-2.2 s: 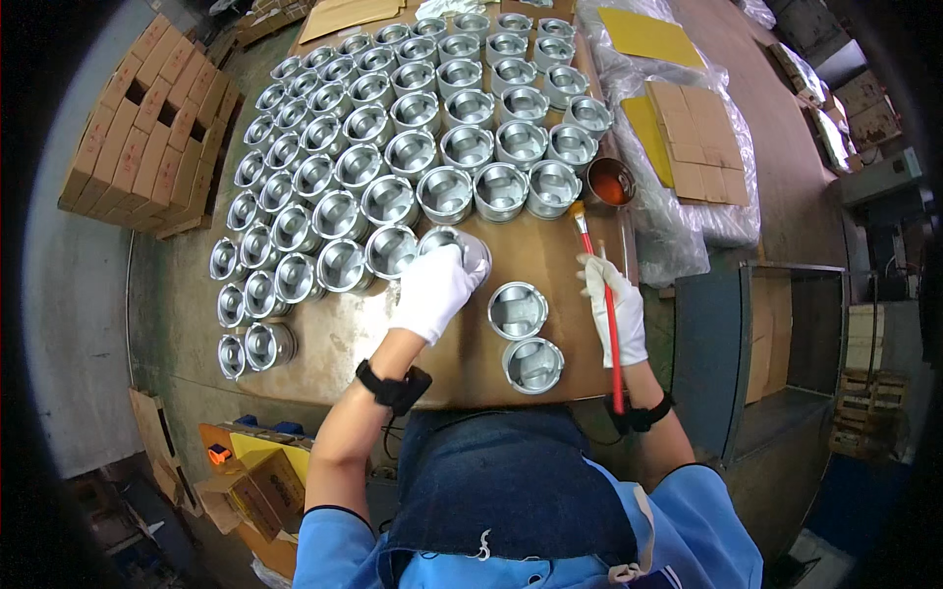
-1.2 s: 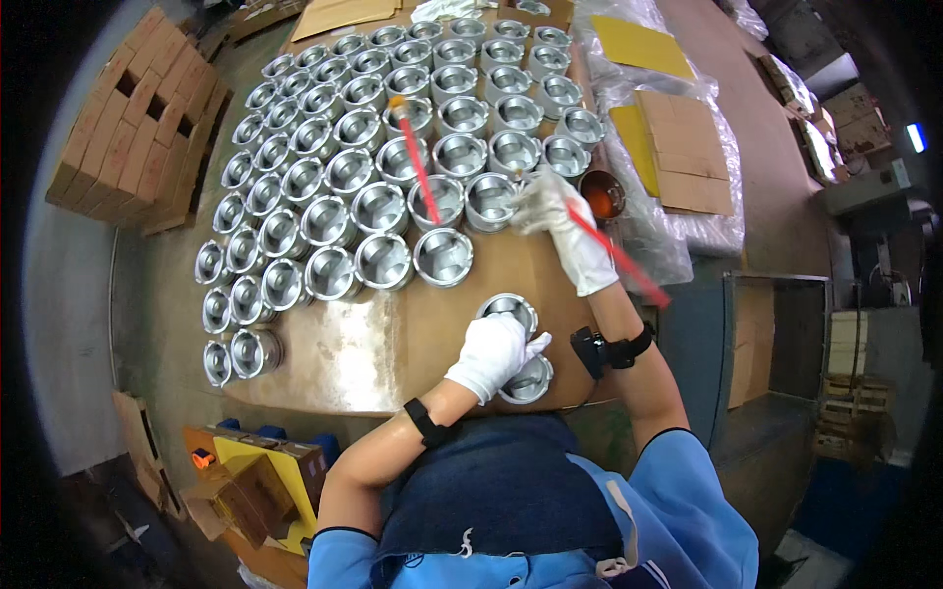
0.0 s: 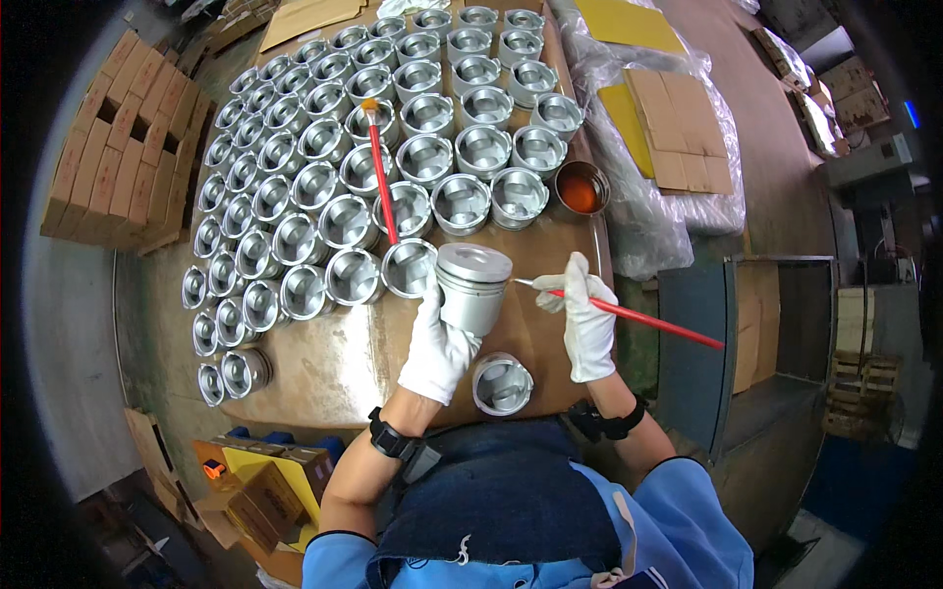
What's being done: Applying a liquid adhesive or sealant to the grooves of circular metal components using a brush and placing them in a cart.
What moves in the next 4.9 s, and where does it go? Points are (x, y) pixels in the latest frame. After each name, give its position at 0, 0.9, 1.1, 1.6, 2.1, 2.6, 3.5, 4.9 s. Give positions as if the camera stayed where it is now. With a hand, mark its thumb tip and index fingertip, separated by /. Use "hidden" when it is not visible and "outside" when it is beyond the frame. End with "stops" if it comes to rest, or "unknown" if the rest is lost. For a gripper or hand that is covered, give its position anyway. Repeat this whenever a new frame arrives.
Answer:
red brush with thin tip: (622, 312) (658, 294) (658, 244) (661, 248) (640, 344) (666, 346) (534, 250) hidden
silver metal piston: (471, 287) (470, 255) stops
silver metal piston: (502, 386) (502, 386) (502, 386) (509, 358) (501, 302) (540, 330) (532, 261) (532, 261)
left hand: (431, 277)/(455, 264) (494, 271)/(478, 270) (550, 365)/(533, 352) (516, 353)/(505, 351) (461, 288)/(485, 275) (554, 326)/(533, 329) (473, 388)/(465, 384) (579, 576)/(584, 570)
right hand: (573, 261)/(541, 286) (598, 256)/(582, 285) (622, 204)/(600, 209) (637, 201)/(610, 203) (595, 294)/(566, 307) (598, 309)/(593, 338) (509, 212)/(514, 196) outside

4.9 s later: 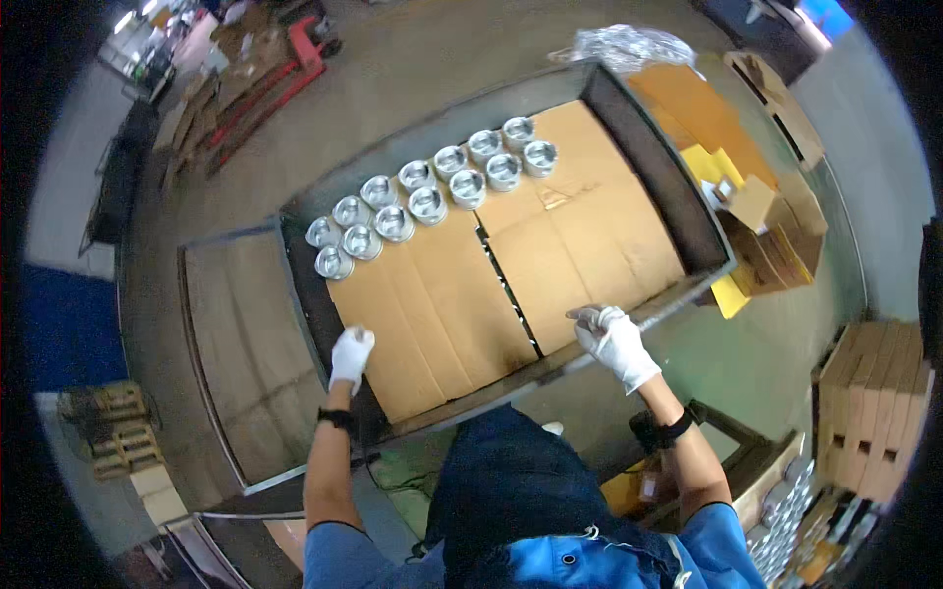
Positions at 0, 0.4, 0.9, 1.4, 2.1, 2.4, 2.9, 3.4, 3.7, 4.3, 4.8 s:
silver metal piston: (417, 177) (417, 177) (373, 181) (373, 188) (587, 367) (713, 513) (695, 576) stops
silver metal piston: (427, 205) (427, 205) (401, 227) (391, 231) (542, 399) (649, 514) (663, 564) (674, 575) stops
silver metal piston: (451, 162) (451, 162) (425, 180) (443, 210) (669, 439) (684, 570) outside stops
silver metal piston: (467, 187) (467, 187) (439, 216) (444, 254) (617, 459) (655, 565) outside stops
silver metal piston: (333, 262) (333, 262) (333, 262) (333, 262) (333, 262) (333, 262) (333, 262) (333, 262) (333, 262) (352, 276) (352, 276)
silver metal piston: (379, 191) (379, 191) (379, 191) (379, 191) (379, 191) (379, 191) (379, 191) (379, 191) (379, 191) (379, 191) (352, 211)
silver metal piston: (393, 222) (393, 222) (393, 222) (393, 222) (393, 222) (393, 222) (393, 222) (393, 222) (393, 222) (393, 222) (363, 244)
left hand: (374, 336)/(368, 335) (382, 219)/(383, 209) (403, 209)/(395, 210) (392, 210)/(386, 214) (540, 372)/(546, 360) (669, 504)/(672, 504) (675, 576)/(672, 573) (628, 432)/(632, 422) (367, 310)/(363, 309) (347, 249)/(342, 233) (346, 245)/(335, 252)
right hand: (582, 331)/(577, 320) (450, 225)/(447, 224) (421, 198)/(432, 195) (451, 252)/(453, 225) (626, 458)/(643, 442) (658, 566)/(671, 560) outside (703, 533)/(707, 525) (599, 403)/(603, 386) (367, 245)/(370, 242) (355, 233)/(366, 224)

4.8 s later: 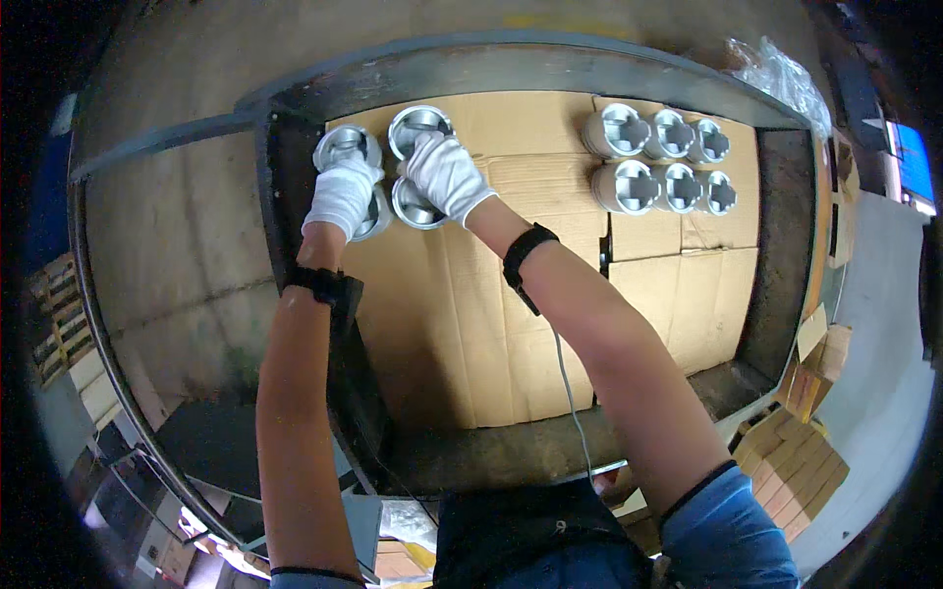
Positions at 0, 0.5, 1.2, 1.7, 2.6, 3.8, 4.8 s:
silver metal piston: (346, 153) (342, 206) (656, 543) (669, 578) (664, 581) outside outside
silver metal piston: (368, 212) (379, 244) (630, 553) outside stops
silver metal piston: (421, 134) (630, 353) outside outside outside stops
silver metal piston: (421, 200) (575, 421) outside outside outside stops
left hand: (371, 162)/(346, 161) (364, 221)/(366, 213) (644, 544)/(656, 527) (654, 576)/(654, 574) (652, 580)/(657, 577) outside outside
right hand: (404, 162)/(428, 152) (577, 391)/(577, 366) outside outside outside outside outside

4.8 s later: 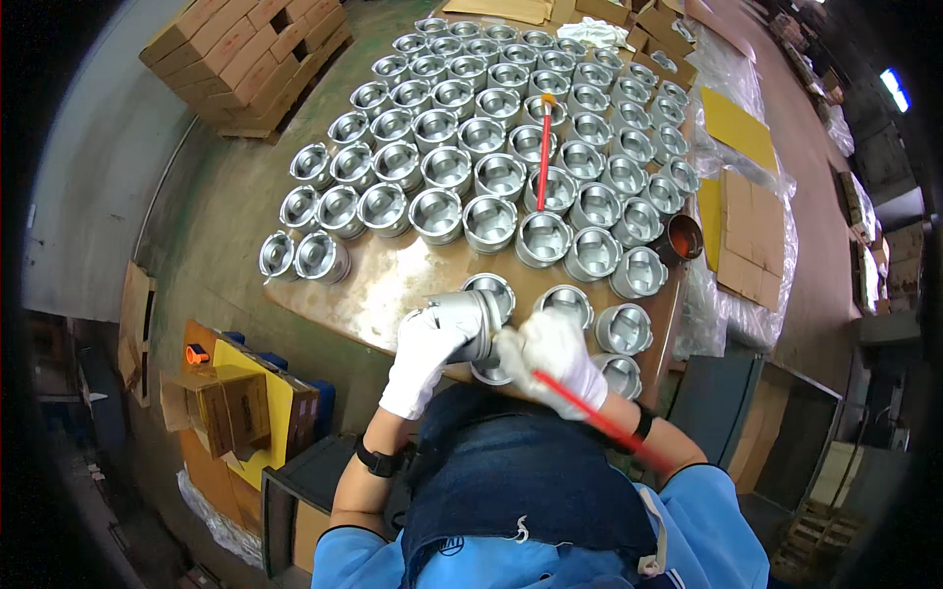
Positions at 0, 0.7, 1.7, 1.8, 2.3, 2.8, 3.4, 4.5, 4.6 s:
red brush with thin tip: (578, 402) (686, 324) (678, 321) (648, 342) (619, 287) (526, 394) (623, 328) (716, 312) (690, 329)
silver metal piston: (488, 297) (488, 297) (488, 297) (488, 297) (488, 297) (488, 297) (488, 297) (500, 282) (513, 289)
silver metal piston: (464, 327) (372, 256) stops
silver metal piston: (429, 335) (429, 335) (479, 299) (486, 303) (483, 341) (412, 346) (300, 291) stops
left hand: (474, 323)/(472, 317) (396, 256)/(387, 253) (442, 290)/(464, 275) (452, 294)/(475, 280) (433, 313)/(467, 302) (408, 332)/(414, 327) (321, 285)/(311, 290) (478, 287)/(476, 267) (475, 279)/(491, 266)
right hand: (503, 344)/(530, 360) (634, 290)/(623, 311) (643, 275)/(610, 293) (606, 294)/(570, 321) (572, 261)/(550, 302) (450, 374)/(480, 384) (547, 316)/(553, 333) (684, 257)/(657, 265) (647, 281)/(615, 296)

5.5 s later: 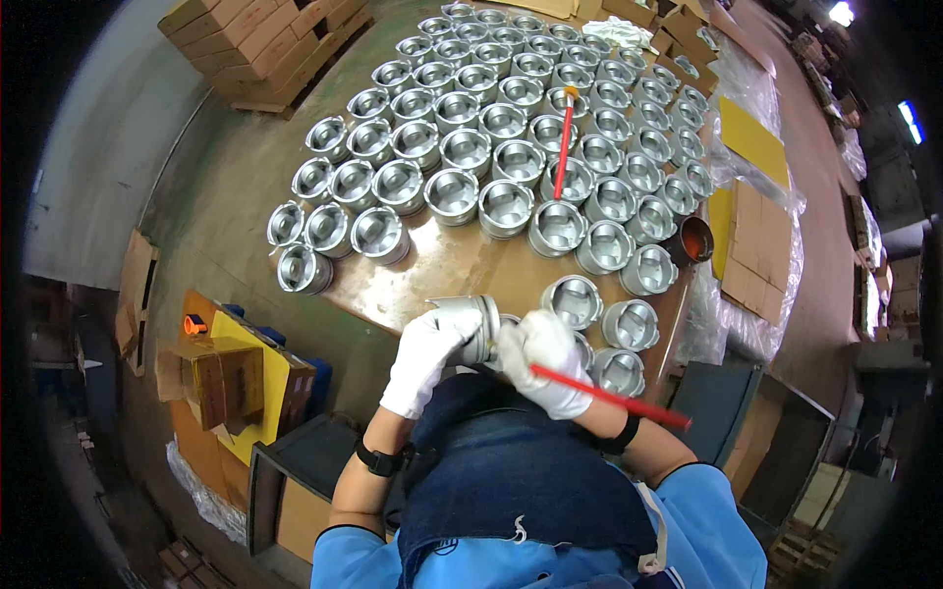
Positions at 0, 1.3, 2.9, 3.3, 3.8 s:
red brush with thin tip: (592, 392) (729, 291) (662, 314) (733, 298) (731, 298)
silver metal piston: (464, 328) (352, 278) stops
silver metal piston: (501, 336) (497, 337) (435, 243) stops
left hand: (469, 318)/(471, 320) (513, 362)/(490, 347) (465, 253)/(444, 255) (587, 319)/(568, 319) (573, 308)/(545, 301)
right hand: (505, 337)/(515, 352) (722, 255)/(701, 256) (598, 292)/(585, 319) (722, 258)/(699, 259) (724, 258)/(702, 256)

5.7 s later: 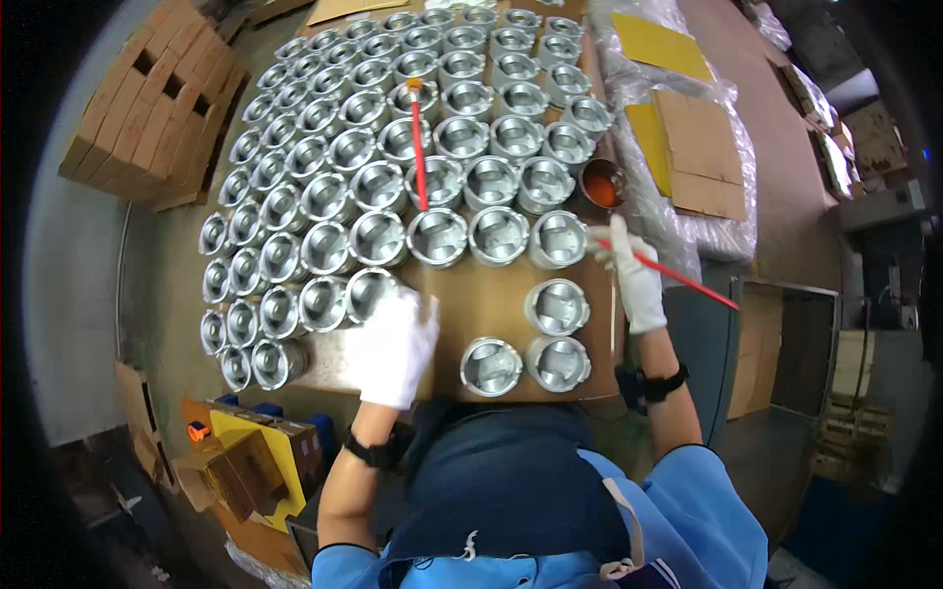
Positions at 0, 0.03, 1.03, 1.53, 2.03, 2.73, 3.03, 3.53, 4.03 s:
red brush with thin tip: (660, 268) (662, 257) (583, 340) (592, 264) (611, 321) (666, 223) (676, 246) (630, 343) (648, 288)
silver metal piston: (491, 367) (491, 367) (443, 320) (468, 356) (440, 302) (432, 296) stops
silver metal piston: (557, 306) (557, 306) (557, 306) (557, 306) (557, 306) (564, 302) (558, 300) (500, 310) (528, 338)
left hand: (440, 310)/(423, 317) (462, 318)/(442, 324) (410, 315)/(413, 297) (464, 337)/(478, 334) (471, 310)/(448, 313) (599, 323)/(561, 319) (558, 331)/(535, 316) (454, 301)/(473, 287) (533, 339)/(520, 333)
right hand: (610, 228)/(591, 245) (626, 215)/(602, 228) (522, 300)/(497, 322) (533, 258)/(522, 300) (533, 314)/(534, 338) (636, 188)/(616, 193) (651, 203)/(627, 203) (573, 305)/(560, 308) (574, 285)/(571, 314)

